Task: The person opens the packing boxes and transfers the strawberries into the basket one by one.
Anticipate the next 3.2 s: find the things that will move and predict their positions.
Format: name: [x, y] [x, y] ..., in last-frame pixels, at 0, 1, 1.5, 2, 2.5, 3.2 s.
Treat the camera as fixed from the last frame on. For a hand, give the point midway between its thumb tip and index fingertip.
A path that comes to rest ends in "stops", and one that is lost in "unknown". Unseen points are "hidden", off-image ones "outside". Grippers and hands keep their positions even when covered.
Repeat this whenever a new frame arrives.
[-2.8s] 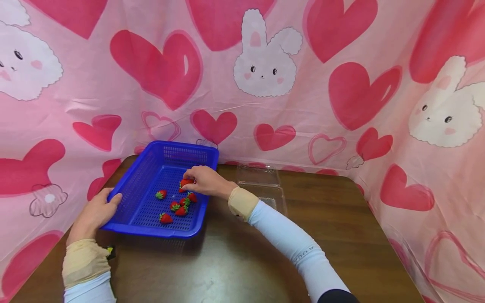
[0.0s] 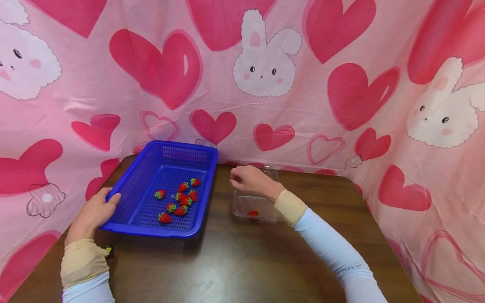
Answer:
red strawberry: [253, 214] [251, 208] [250, 205] [250, 174] [226, 165] [181, 186]
right hand: [231, 185] [251, 216] [249, 207] [249, 179] [225, 169] [180, 187]

